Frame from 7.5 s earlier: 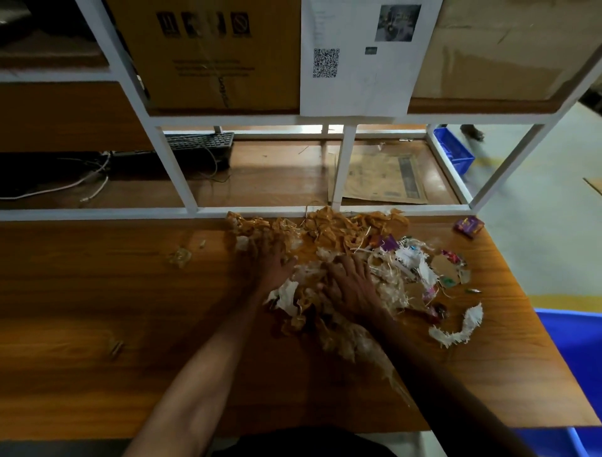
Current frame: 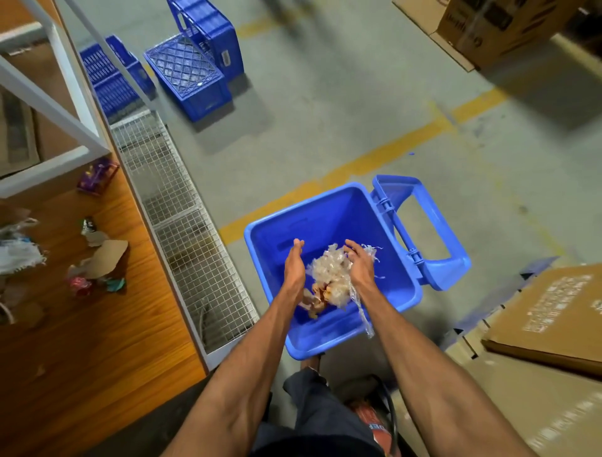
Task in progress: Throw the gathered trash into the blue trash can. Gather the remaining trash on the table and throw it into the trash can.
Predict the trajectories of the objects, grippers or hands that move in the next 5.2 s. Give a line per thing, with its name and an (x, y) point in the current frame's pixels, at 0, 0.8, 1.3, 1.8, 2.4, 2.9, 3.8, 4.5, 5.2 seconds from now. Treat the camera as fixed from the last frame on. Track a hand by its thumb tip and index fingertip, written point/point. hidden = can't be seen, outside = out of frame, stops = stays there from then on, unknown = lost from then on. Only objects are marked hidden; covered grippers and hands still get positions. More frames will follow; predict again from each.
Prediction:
clump of clear plastic and tape: (331, 275) (323, 272) (311, 292) hidden hidden hidden hidden hidden hidden
purple snack wrapper: (97, 175) (97, 175) (97, 175) (97, 175) (97, 175) (99, 177) (100, 259) hidden hidden
frayed white fabric scrap: (17, 254) (17, 254) (17, 254) (17, 254) (17, 254) (11, 256) (60, 263) (62, 312) (63, 317)
brown cardboard scrap: (105, 258) (105, 258) (105, 258) (105, 258) (91, 269) (66, 279) (84, 301) hidden hidden
red candy wrapper: (80, 285) (80, 285) (80, 285) (80, 285) hidden hidden (52, 320) (58, 353) (46, 357)
left hand: (299, 241)/(306, 245) (316, 284)/(310, 260) (300, 283)/(303, 275) (226, 267)/(226, 259) (47, 300)/(37, 289) (30, 278)/(19, 259) (31, 274)/(20, 251) outside outside
right hand: (350, 256)/(343, 245) (346, 245)/(329, 255) (326, 278)/(323, 273) (234, 263)/(232, 263) (61, 302)/(78, 278) (32, 231)/(50, 201) (35, 271)/(47, 247) (5, 293)/(15, 259) (6, 302)/(36, 258)

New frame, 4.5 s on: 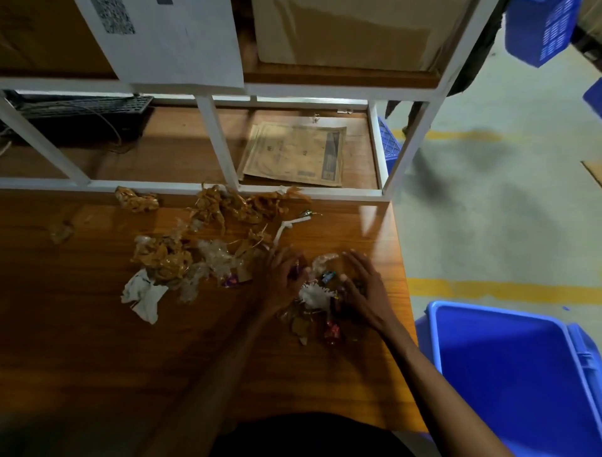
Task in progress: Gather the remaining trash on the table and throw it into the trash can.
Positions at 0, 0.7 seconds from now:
left hand: (308, 269)/(302, 254) (281, 274)/(268, 258)

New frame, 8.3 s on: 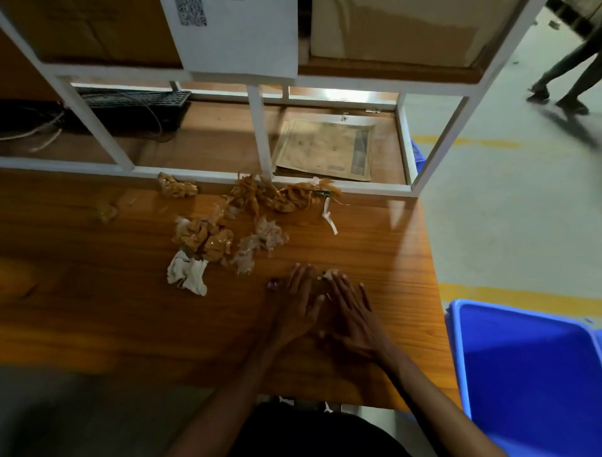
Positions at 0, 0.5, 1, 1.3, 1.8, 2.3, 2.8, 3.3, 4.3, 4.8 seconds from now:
crumpled white paper: (187, 272) (187, 272) (187, 272) (173, 269) (175, 268) (216, 277) (211, 277) (223, 256) hidden hidden
large brown tape wad: (203, 237) (203, 237) (195, 231) (195, 237) (201, 238) (214, 226) (216, 218) (233, 221) hidden hidden
small brown tape wad: (177, 186) (177, 186) (177, 186) (177, 186) (177, 186) (177, 186) (174, 186) (199, 211) (232, 244) hidden
crumpled clear plastic film: (261, 242) (261, 242) (275, 231) (276, 235) (300, 239) stops

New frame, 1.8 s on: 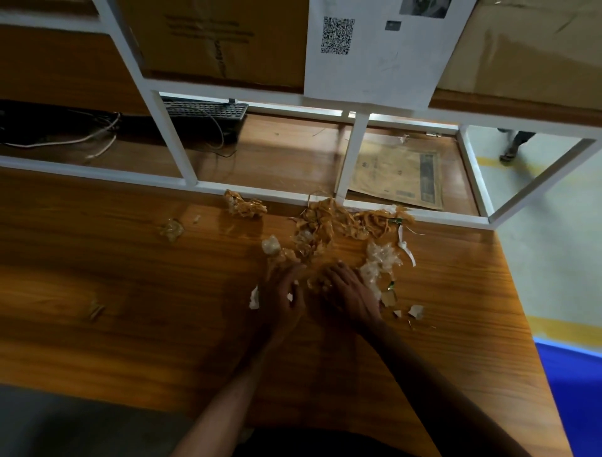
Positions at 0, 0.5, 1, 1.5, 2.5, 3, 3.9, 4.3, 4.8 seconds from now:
crumpled white paper: (263, 298) (304, 309) (301, 310) (306, 285) hidden hidden (343, 284) stops
large brown tape wad: (296, 269) (306, 255) (309, 248) (316, 248) hidden hidden (342, 256) stops
small brown tape wad: (245, 204) (245, 204) (243, 203) (266, 230) (309, 271) hidden hidden hidden hidden
small translucent tape ball: (171, 229) (171, 229) (171, 229) (171, 229) (171, 229) (171, 229) (168, 218) (209, 229) (202, 229)
left hand: (298, 279)/(303, 262) (295, 272)/(301, 262) (277, 228)/(263, 202) (278, 240)/(275, 221) (315, 282)/(315, 269) (273, 289)/(274, 279) (178, 239)/(164, 215) (195, 238)/(201, 219) (147, 274)/(121, 259)
right hand: (324, 287)/(325, 266) (313, 282)/(310, 254) (299, 265)/(303, 242) (310, 302)/(297, 260) unknown

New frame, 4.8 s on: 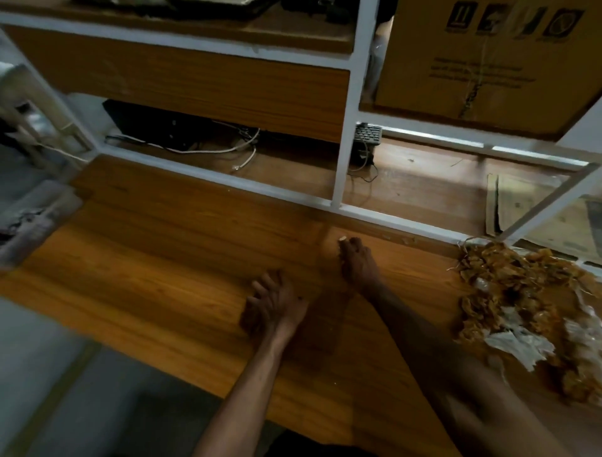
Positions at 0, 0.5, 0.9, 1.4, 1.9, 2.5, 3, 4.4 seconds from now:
crumpled white paper: (520, 346) (520, 346) (520, 346) (520, 346) (520, 346) (520, 346) (520, 346) (555, 385)
tangle of brown tape strips: (519, 269) (519, 269) (519, 269) (519, 269) (519, 269) (519, 269) (519, 269) (538, 285)
large brown tape wad: (513, 311) (513, 311) (513, 311) (513, 311) (513, 311) (513, 311) (513, 311) (531, 336)
crumpled clear plastic film: (585, 341) (585, 341) (585, 341) (585, 341) (585, 341) (585, 341) (585, 341) outside
small translucent tape ball: (346, 254) (349, 263) (351, 270) (398, 272) (412, 273) (385, 249) (414, 251) hidden
small brown tape scrap: (254, 316) (292, 306) (321, 299) (376, 301) (374, 297) hidden hidden hidden
left hand: (306, 297)/(280, 277) (307, 301)/(311, 275) (325, 300)/(303, 277) (341, 266)/(321, 245) (392, 301)/(385, 268) (363, 248)/(360, 229) (405, 257)/(412, 242) (540, 336)/(523, 312)
right hand: (341, 263)/(340, 245) (325, 278)/(326, 252) (350, 283)/(359, 262) (400, 284)/(407, 267) (413, 284)/(420, 268) (380, 249)/(384, 234) (417, 253)/(424, 234) (577, 344)/(580, 320)

